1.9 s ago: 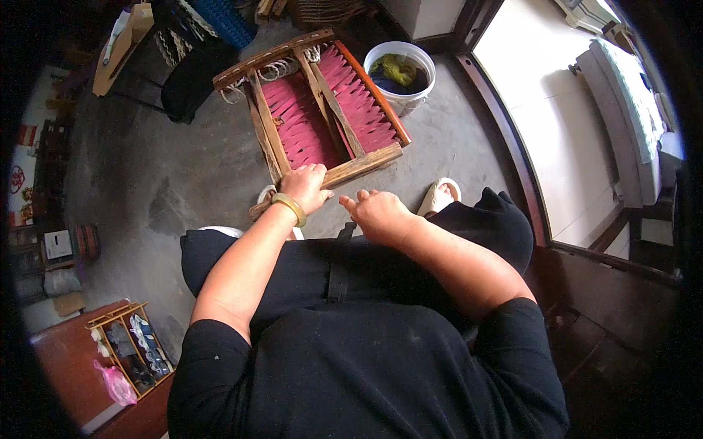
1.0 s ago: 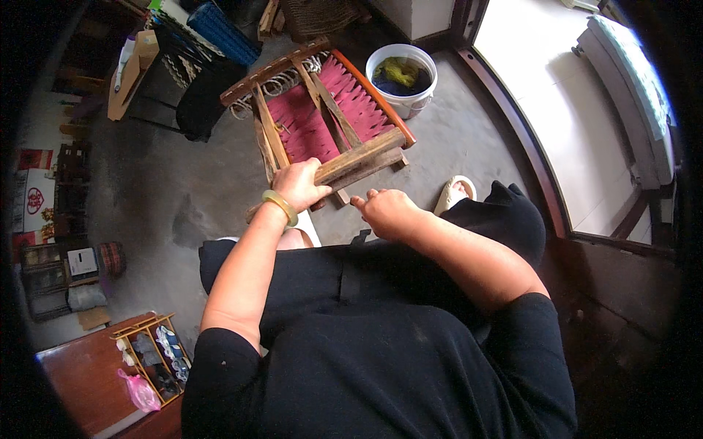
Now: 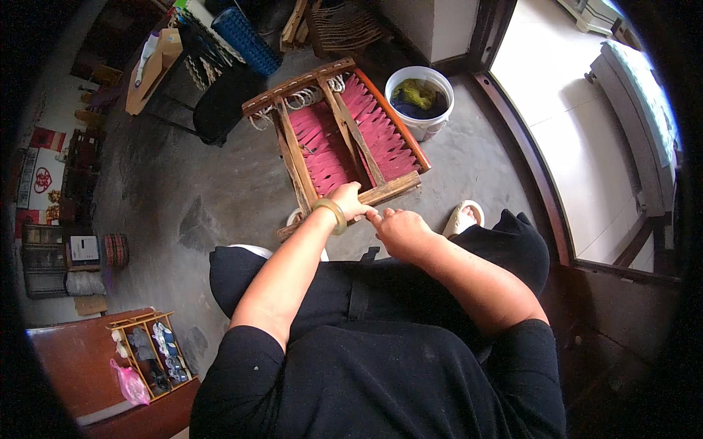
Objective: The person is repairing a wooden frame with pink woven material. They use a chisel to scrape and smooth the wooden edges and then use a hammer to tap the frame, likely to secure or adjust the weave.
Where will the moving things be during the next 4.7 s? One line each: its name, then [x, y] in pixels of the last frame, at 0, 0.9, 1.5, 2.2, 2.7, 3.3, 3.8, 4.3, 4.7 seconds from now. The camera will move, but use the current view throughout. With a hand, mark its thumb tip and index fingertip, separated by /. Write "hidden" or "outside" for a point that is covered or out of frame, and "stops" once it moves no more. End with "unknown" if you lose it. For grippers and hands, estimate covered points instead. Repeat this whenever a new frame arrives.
wooden folding stool frame with white cord: [327, 145] [332, 144] [334, 141] [301, 136] [283, 130] [327, 120] [345, 109] [360, 123] [363, 133]
left hand: [373, 214]/[362, 191] [383, 157]/[355, 153] [373, 155]/[343, 140] [305, 143]/[312, 145] [263, 129]/[285, 109] [302, 140]/[321, 113] [315, 132]/[331, 98] [331, 144]/[347, 115] [341, 166]/[354, 147]
right hand: [385, 233]/[377, 213] [402, 230]/[393, 213] [401, 233]/[391, 217] [393, 235]/[382, 220] [394, 234]/[389, 222] [401, 239]/[386, 217] [397, 238]/[391, 226] stops

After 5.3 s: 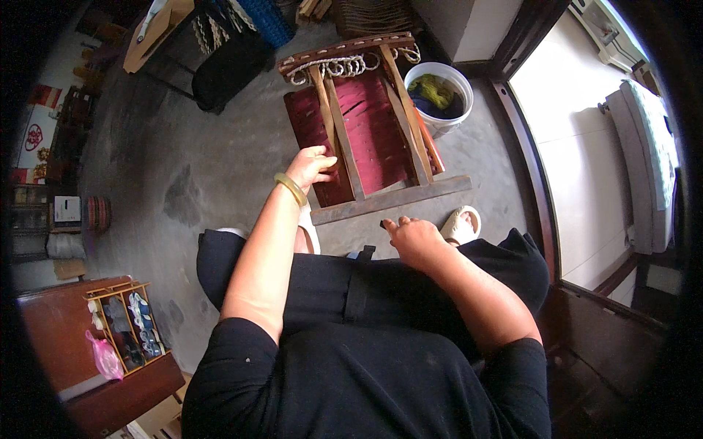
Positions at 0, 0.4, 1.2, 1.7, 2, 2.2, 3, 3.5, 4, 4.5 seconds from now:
yellow and black utility knife: [386, 225] [390, 214] [437, 169] [424, 138] [420, 128] [418, 123] [415, 106] [420, 117] [419, 106] [424, 123]
left hand: [335, 154]/[328, 146] [350, 221]/[335, 194] [359, 224]/[345, 212] [360, 222]/[347, 205] [359, 222]/[346, 204] [357, 222]/[347, 204] stops
right hand: [396, 241]/[390, 218] [396, 230]/[399, 216] [388, 164]/[386, 159] [375, 137]/[372, 131] [369, 121]/[367, 117] [365, 120]/[364, 116] [365, 105]/[363, 102] [374, 131]/[367, 125] [369, 112]/[365, 106] [376, 137]/[370, 130]

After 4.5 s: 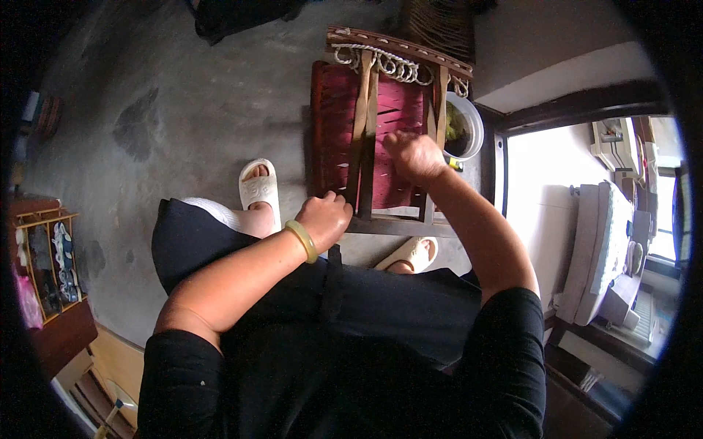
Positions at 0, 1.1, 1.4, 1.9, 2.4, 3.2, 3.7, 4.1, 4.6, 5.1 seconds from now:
yellow and black utility knife: [447, 161] [444, 179] [442, 190] [443, 181] [445, 171] [442, 191] [446, 177] [445, 176] [445, 189] [447, 171]
right hand: [393, 152]/[389, 142] [390, 171]/[390, 162] [390, 191]/[385, 178] [390, 180]/[387, 169] [392, 167]/[391, 156] [388, 191]/[383, 180] [393, 173]/[390, 163] [390, 173]/[389, 163] [392, 187]/[389, 177] [393, 163]/[392, 153]

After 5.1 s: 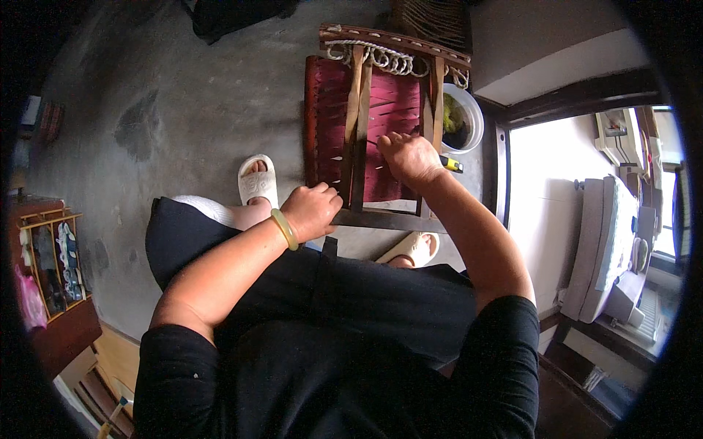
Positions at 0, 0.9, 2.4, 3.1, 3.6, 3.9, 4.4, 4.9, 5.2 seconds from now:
yellow and black utility knife: [444, 161] [442, 177] [442, 201] [440, 161] [443, 146] [441, 159] [445, 133] [443, 142] [444, 171]
right hand: [388, 154]/[387, 145] [387, 178]/[383, 168] [383, 198]/[384, 190] [385, 150]/[382, 141] [387, 131]/[386, 123] [382, 149]/[380, 141] [391, 115]/[391, 109] [389, 133]/[387, 126] [387, 167]/[383, 155]

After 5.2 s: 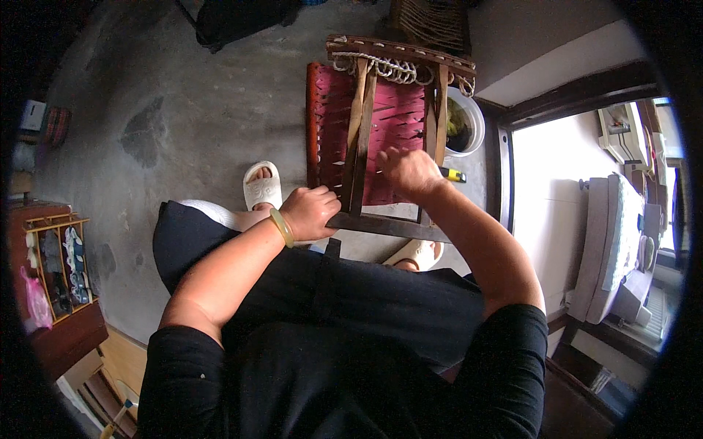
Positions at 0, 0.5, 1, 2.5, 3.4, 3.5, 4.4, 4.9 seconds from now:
yellow and black utility knife: [444, 173] [445, 181] [442, 184] [433, 213] [439, 207] [440, 211] [445, 202] [443, 113]
right hand: [388, 171]/[383, 159] [389, 177]/[386, 167] [387, 177]/[385, 167] [378, 179]/[382, 171] [382, 175]/[383, 164] [383, 177]/[385, 166] [390, 165]/[393, 154] [391, 133]/[391, 129]

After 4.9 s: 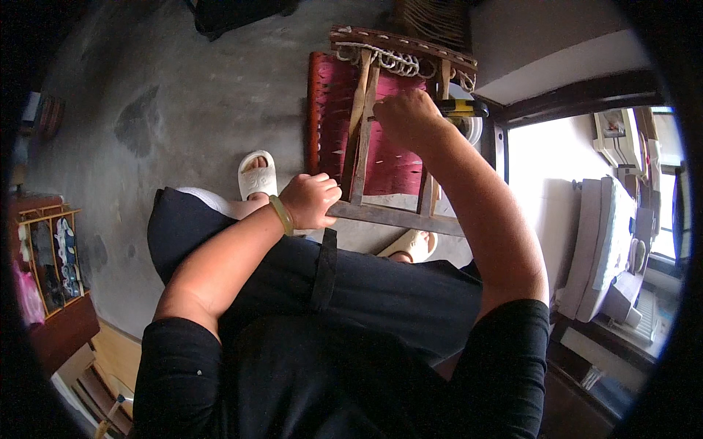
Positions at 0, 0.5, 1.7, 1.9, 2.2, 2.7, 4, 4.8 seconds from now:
yellow and black utility knife: [446, 108] [443, 118] [447, 138] [442, 130] [445, 138] [445, 139] [442, 188] [440, 206]
right hand: [393, 125]/[393, 121] [387, 126]/[388, 123] [388, 150]/[391, 146] [382, 142]/[384, 136] [386, 148]/[388, 143] [389, 156]/[390, 150] [383, 196]/[382, 186] [382, 211]/[382, 205]

